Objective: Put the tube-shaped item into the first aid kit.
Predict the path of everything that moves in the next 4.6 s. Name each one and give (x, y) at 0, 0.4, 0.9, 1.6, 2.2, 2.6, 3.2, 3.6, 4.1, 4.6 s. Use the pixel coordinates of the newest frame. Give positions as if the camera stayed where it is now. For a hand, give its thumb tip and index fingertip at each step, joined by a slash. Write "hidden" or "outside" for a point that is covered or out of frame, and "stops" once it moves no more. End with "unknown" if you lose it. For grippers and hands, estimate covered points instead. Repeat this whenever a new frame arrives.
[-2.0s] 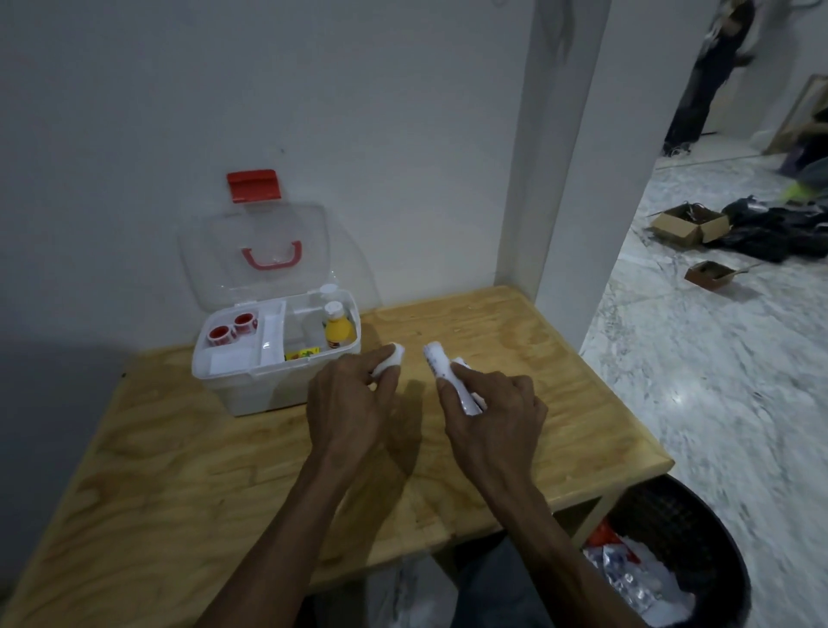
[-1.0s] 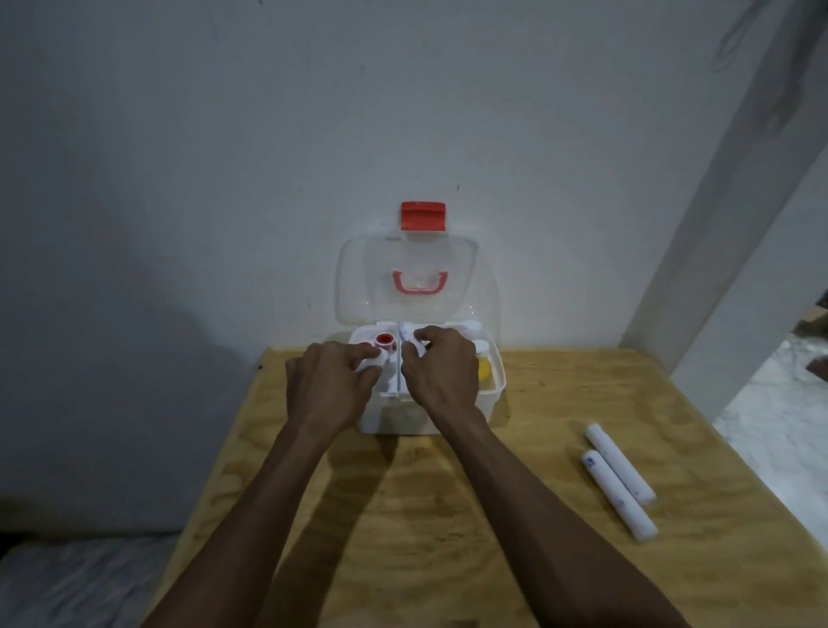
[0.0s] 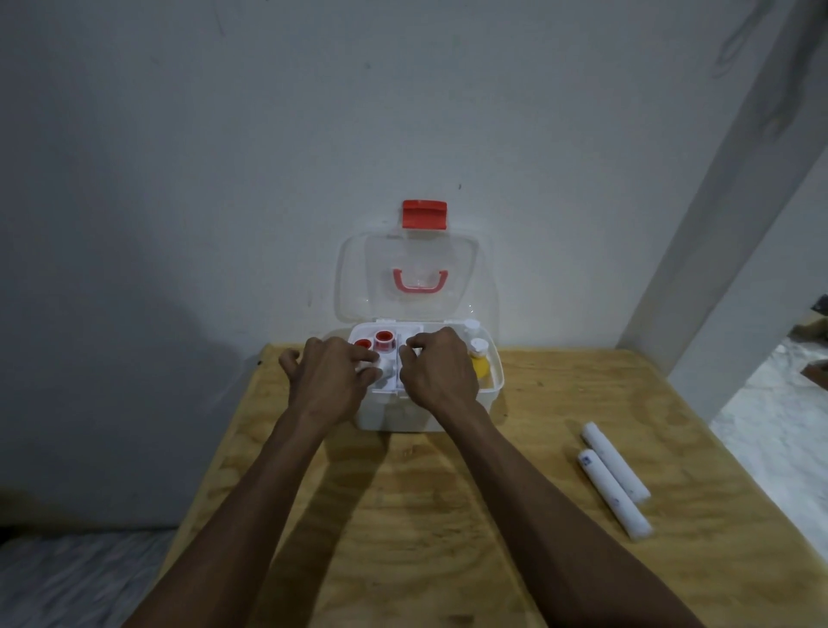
white bandage tube with blue logo: (615, 493) (615, 493) (615, 493) (626, 494) (599, 447) (534, 380) (469, 356) (470, 372) stops
white wrapped bandage tube: (616, 462) (616, 462) (616, 462) (640, 474) (650, 449) (591, 379) (503, 354) (495, 372) (487, 375) (488, 378)
left hand: (376, 362)/(373, 350) (429, 341)/(420, 326) (608, 453)/(579, 424) (633, 469)/(612, 465) (605, 428)/(605, 404) (534, 362)/(531, 334) (473, 344)/(468, 321) (478, 367)/(473, 350) (474, 368)/(470, 355) (479, 370)/(471, 346)
right hand: (407, 342)/(411, 337) (488, 337)/(489, 323) (609, 418)/(613, 412) (608, 433)/(607, 423) (640, 404)/(635, 400) (594, 338)/(592, 329) (508, 325)/(510, 319) (497, 352)/(497, 347) (489, 362)/(489, 358) (492, 363)/(491, 351)

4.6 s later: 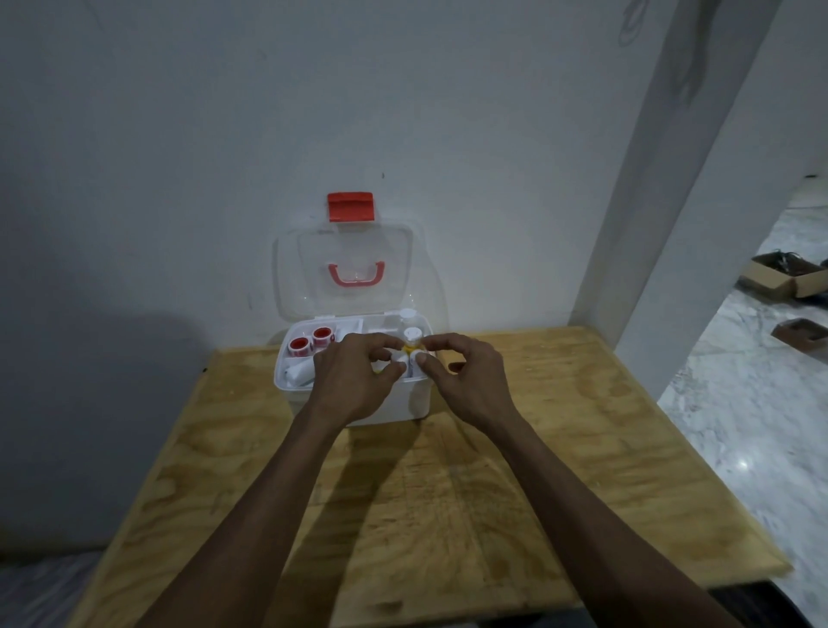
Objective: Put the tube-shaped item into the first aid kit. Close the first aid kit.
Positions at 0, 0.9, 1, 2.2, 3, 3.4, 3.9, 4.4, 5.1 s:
clear first aid kit lid with red handle and latch: (348, 269) (348, 269) (348, 269) (353, 294) (357, 342) (357, 340) (358, 348) (358, 350) (334, 335)
left hand: (407, 359)/(400, 336) (367, 312)/(355, 287) (340, 287)/(322, 261) (283, 269)/(275, 286) (307, 354)/(292, 332) (324, 336)/(280, 325) (344, 377)/(292, 329) (348, 383)/(304, 333) (312, 360)/(277, 322)
right hand: (422, 351)/(422, 339) (420, 297)/(421, 288) (415, 277)/(419, 265) (420, 266)/(418, 267) (410, 345)/(415, 328) (385, 334)/(406, 320) (365, 377)/(403, 325) (362, 381)/(394, 331) (339, 353)/(378, 309)

